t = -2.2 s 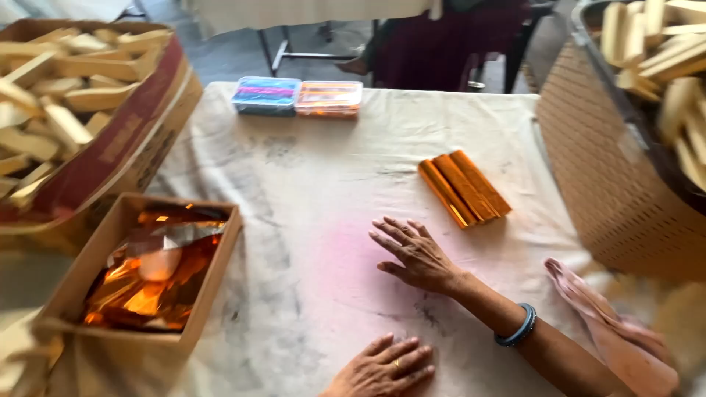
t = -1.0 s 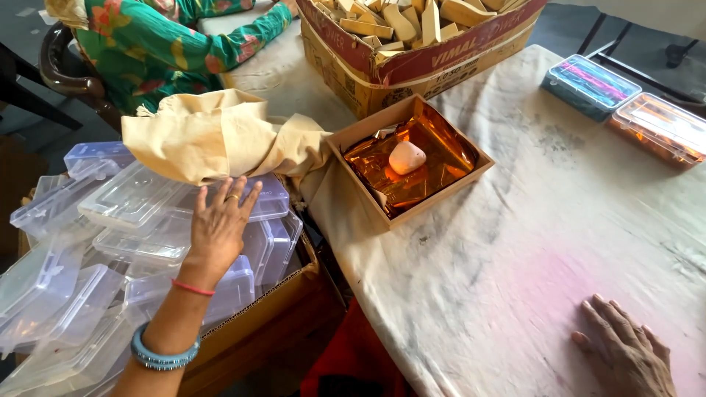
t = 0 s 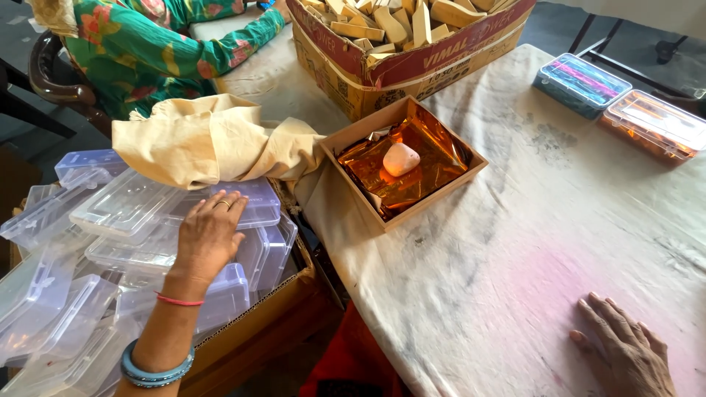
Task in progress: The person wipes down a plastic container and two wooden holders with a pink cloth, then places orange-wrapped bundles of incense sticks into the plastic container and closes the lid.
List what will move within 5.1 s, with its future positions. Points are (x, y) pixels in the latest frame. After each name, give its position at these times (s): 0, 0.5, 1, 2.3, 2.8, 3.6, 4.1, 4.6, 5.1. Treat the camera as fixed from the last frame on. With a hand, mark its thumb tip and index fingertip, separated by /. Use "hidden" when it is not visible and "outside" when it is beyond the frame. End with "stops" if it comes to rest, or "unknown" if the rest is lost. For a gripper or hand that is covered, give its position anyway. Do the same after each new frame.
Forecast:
cream cloth bag: (206, 141) (222, 147) (251, 126) (275, 71) (286, 87) (297, 78) (303, 73) (304, 87) (307, 90)
left hand: (242, 235)/(243, 198) (205, 124)/(175, 135) (222, 51)/(202, 45) (341, 3)/outside (275, 6)/(266, 4) (305, 0)/outside (338, 35)/(326, 13) (291, 92)/(278, 42) (357, 151)/(337, 109)
right hand: (575, 340)/(586, 302) (576, 342)/(586, 306) (578, 348)/(585, 311) (578, 348)/(585, 315) (579, 347)/(583, 314) (590, 350)/(597, 323) (349, 111)/(386, 33) (336, 77)/(361, 29) (322, 55)/(348, 12)

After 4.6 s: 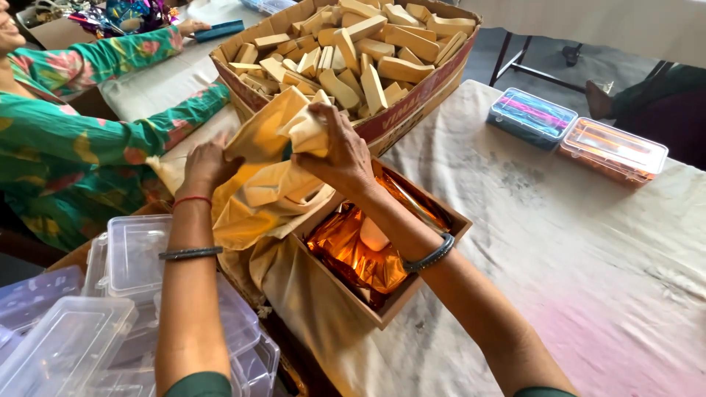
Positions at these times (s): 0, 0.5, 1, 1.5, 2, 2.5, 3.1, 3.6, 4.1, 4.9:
cream cloth bag: (259, 165) (263, 169) (277, 175) (287, 175) (294, 184) (304, 181) stops
clear hinged plastic container: (66, 353) (66, 353) (66, 353) (66, 353) (66, 353) (98, 332) (57, 305) (568, 279) (604, 305) (626, 331)
pink cloth: hidden hidden hidden hidden hidden hidden hidden outside outside (668, 358)
left hand: (243, 166)/(218, 115) (330, 220)/(299, 179) (310, 187)/(300, 193) (321, 224)/(316, 210) (318, 251)/(297, 241) (107, 306)/(91, 285) (101, 332)/(13, 301) (546, 340)/(539, 250) (564, 345)/(576, 248) (559, 341)/(574, 248)
right hand: (296, 159)/(314, 105) (273, 130)/(294, 83) (304, 150)/(318, 90) (353, 170)/(351, 132) (377, 204)/(376, 150) (527, 268)/(527, 236) (589, 274)/(603, 266) (628, 345)/(647, 318) outside (556, 314)/(565, 295)

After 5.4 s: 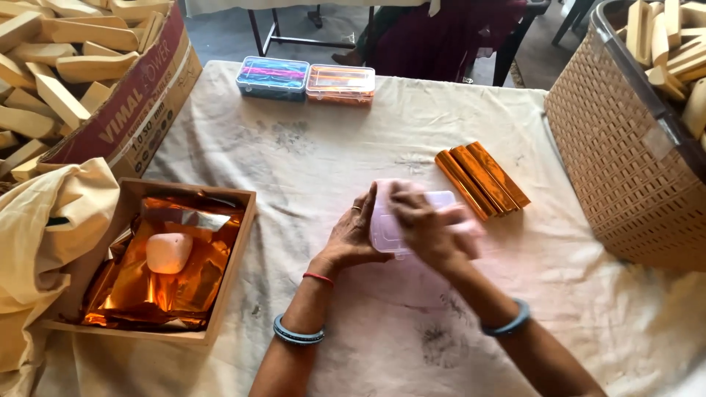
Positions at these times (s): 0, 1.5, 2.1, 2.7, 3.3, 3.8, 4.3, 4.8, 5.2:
clear hinged plastic container: (410, 223) (410, 223) (424, 231) (383, 212) (391, 225) (408, 232) (407, 242) (397, 233) (398, 227)
pink cloth: (447, 224) (573, 307) (573, 307) (573, 307) (482, 275) (391, 240) (411, 208) (423, 217) (395, 255)
left hand: (391, 259)/(370, 180) (389, 248)/(364, 176) (387, 250)/(371, 181) (342, 188)/(356, 190) (347, 191)/(369, 191) (354, 196)/(378, 185) (354, 192)/(382, 188) (347, 191)/(364, 173) (354, 195)/(371, 182)
right hand: (398, 215)/(389, 205) (437, 250)/(442, 217) (470, 229)/(472, 214) (500, 276)/(506, 237) (476, 271)/(466, 243) (378, 212)/(375, 204) (399, 194)/(391, 176) (410, 205)/(400, 196) (381, 227)/(371, 220)

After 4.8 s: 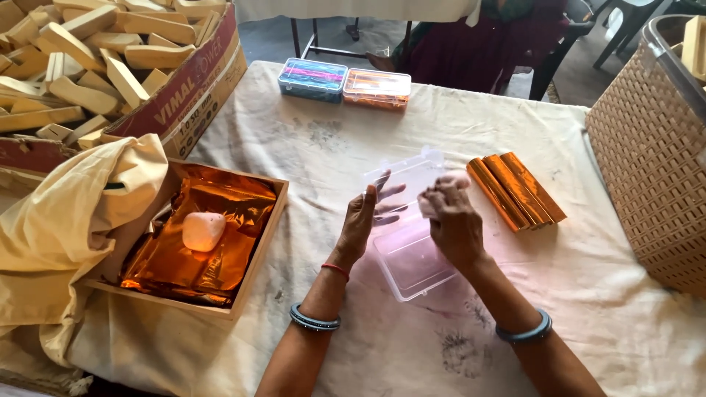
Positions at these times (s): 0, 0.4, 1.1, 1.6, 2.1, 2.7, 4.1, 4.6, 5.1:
clear hinged plastic container: (417, 229) (418, 224) (436, 200) (446, 203) (431, 188) (420, 190) (451, 215) (420, 184) (454, 204)
pink cloth: (441, 196) (409, 221) (426, 221) (445, 236) (485, 232) (461, 236) (520, 217) (498, 235) (473, 276)
left hand: (369, 184)/(387, 170) (376, 189)/(394, 179) (403, 193)/(416, 189) (424, 216)/(428, 197) (403, 206)/(411, 205) (394, 205)/(405, 203) (425, 224)/(432, 204) (399, 205)/(405, 192) (426, 219)/(429, 208)
right hand: (432, 206)/(423, 195) (401, 224)/(392, 216) (416, 247)/(405, 222) (428, 238)/(437, 209) (414, 246)/(407, 230) (426, 239)/(426, 230) (454, 214)/(455, 209) (429, 231)/(432, 219) (409, 268)/(399, 247)

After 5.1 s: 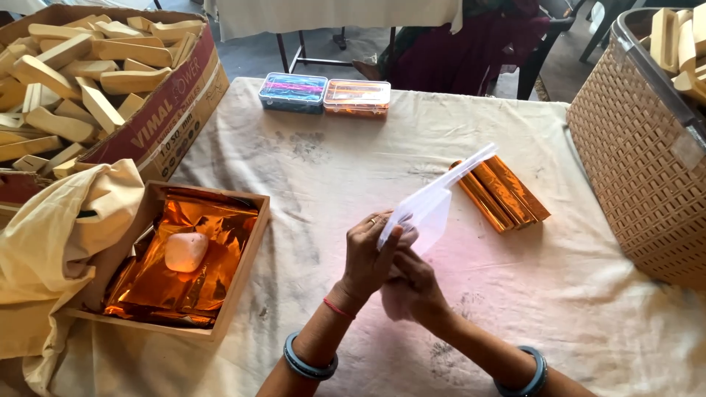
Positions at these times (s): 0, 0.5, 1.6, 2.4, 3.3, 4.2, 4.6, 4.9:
clear hinged plastic container: (428, 210) (449, 210) (390, 224) (410, 203) (390, 213) (404, 211) (402, 200) (403, 209)
pink cloth: (399, 287) (431, 248) (451, 238) (438, 248) (399, 298) (443, 233) (400, 262) (433, 218)
left hand: (400, 226)/(405, 215) (418, 240)/(421, 218) (341, 201)/(366, 210) (358, 204)/(375, 200) (347, 213)/(354, 207) (381, 229)/(385, 219) (369, 219)/(373, 208) (379, 226)/(385, 215)
right hand: (390, 275)/(380, 255) (412, 237)/(420, 223) (456, 210)/(435, 196) (447, 215)/(402, 221) (414, 256)/(399, 265) (444, 211)/(455, 203) (395, 260)/(407, 251) (424, 233)/(435, 213)

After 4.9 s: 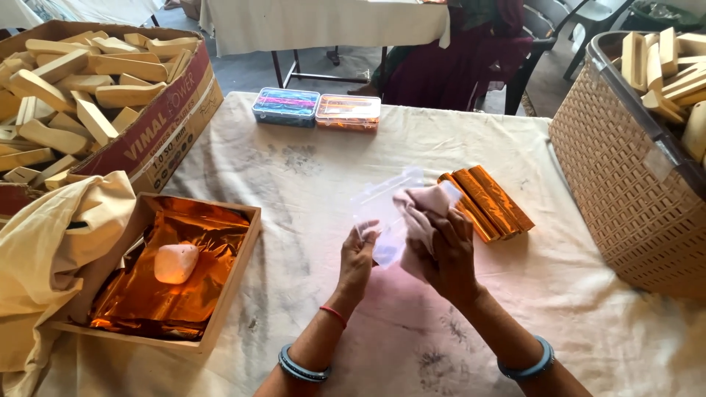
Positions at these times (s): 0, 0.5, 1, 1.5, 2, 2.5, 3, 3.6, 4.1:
clear hinged plastic container: (395, 215) (391, 215) (409, 211) (412, 221) (404, 212) (404, 200) (402, 236) (412, 240) (422, 237)
pink cloth: (422, 223) (433, 217) (372, 249) (473, 210) (436, 247) (401, 276) (476, 247) (475, 190) (395, 233)
left hand: (371, 231)/(377, 221) (369, 230)/(376, 223) (366, 236)/(375, 231) (375, 233)/(381, 225) (368, 230)/(372, 217) (385, 234)/(384, 220) (352, 234)/(375, 212) (408, 285)/(381, 217) (409, 272)/(369, 208)
right hand: (414, 237)/(425, 217) (421, 231)/(427, 207) (388, 283)/(376, 262) (465, 213)/(471, 196) (448, 218)/(455, 209) (412, 256)/(406, 244) (493, 228)/(481, 241) (503, 172)/(499, 169) (394, 256)/(382, 245)

